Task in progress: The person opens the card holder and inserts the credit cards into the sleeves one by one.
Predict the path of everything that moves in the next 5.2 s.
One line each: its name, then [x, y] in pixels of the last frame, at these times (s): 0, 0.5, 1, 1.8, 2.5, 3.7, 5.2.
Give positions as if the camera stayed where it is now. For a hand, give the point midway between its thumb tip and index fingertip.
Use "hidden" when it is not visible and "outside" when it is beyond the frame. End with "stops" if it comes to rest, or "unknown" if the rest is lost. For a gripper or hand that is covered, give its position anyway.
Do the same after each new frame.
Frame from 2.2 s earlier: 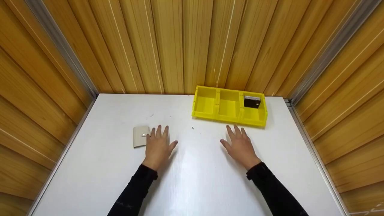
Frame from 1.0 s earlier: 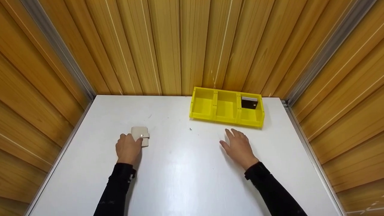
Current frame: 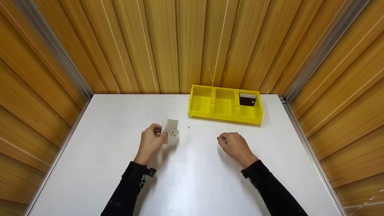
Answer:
beige card holder: [170, 131] [190, 132] [202, 135] [202, 137] [200, 137] [200, 139] [201, 143]
left hand: [167, 133] [187, 135] [201, 140] [202, 143] [199, 140] stops
right hand: [221, 141] [212, 141] [206, 141] [211, 144] [218, 142] [213, 136] [211, 141]

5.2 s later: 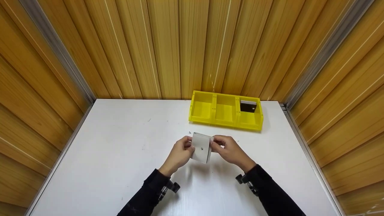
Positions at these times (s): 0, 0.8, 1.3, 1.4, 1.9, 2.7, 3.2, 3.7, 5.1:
beige card holder: [202, 148] [207, 150] [207, 154] [206, 155] [202, 156] stops
left hand: [198, 147] [195, 144] [193, 145] [193, 146] [193, 151] [191, 152] [191, 154] [190, 155] [191, 157]
right hand: [211, 146] [218, 150] [220, 149] [221, 149] [221, 150] [218, 151] [216, 149] [216, 153] [214, 152]

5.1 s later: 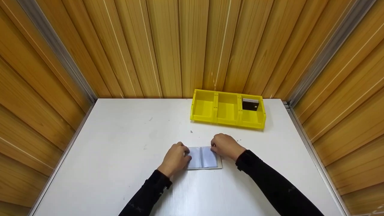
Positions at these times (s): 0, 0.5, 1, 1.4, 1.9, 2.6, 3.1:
right hand: [215, 152] [216, 152] [217, 150] [211, 148] [202, 148] [202, 148] [216, 139]

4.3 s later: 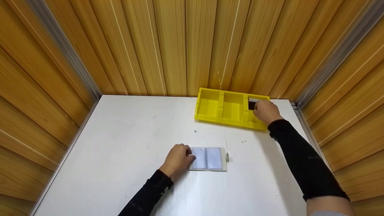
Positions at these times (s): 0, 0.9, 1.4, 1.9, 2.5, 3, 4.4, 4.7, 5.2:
black credit card: [252, 106] [255, 106] [255, 106] [255, 106] [256, 105] [257, 104] [234, 113] [219, 132] [214, 151]
right hand: [258, 115] [265, 109] [268, 107] [268, 106] [269, 106] [270, 107] [245, 121] [231, 139] [225, 157]

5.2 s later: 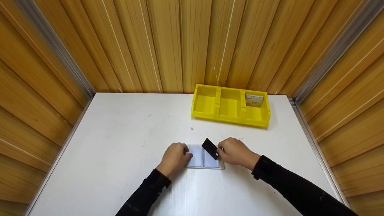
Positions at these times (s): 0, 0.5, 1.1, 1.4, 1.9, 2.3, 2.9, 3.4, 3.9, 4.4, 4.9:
black credit card: [211, 149] [210, 152] [208, 153] [209, 154] [208, 154] [208, 154] [206, 155] [204, 154] [202, 154] [200, 155] [198, 155]
right hand: [223, 155] [224, 158] [223, 159] [223, 160] [222, 160] [222, 160] [219, 161] [217, 162] [213, 163] [211, 164] [210, 164]

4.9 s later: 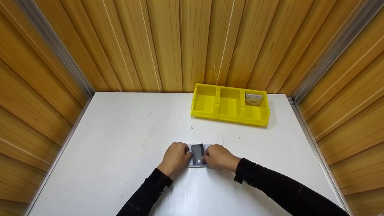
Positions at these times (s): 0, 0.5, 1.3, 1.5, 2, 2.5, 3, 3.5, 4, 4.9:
right hand: [209, 163] [209, 163] [211, 154] [216, 149] [220, 149] [220, 150] [220, 149] [219, 148] [218, 147] [208, 144]

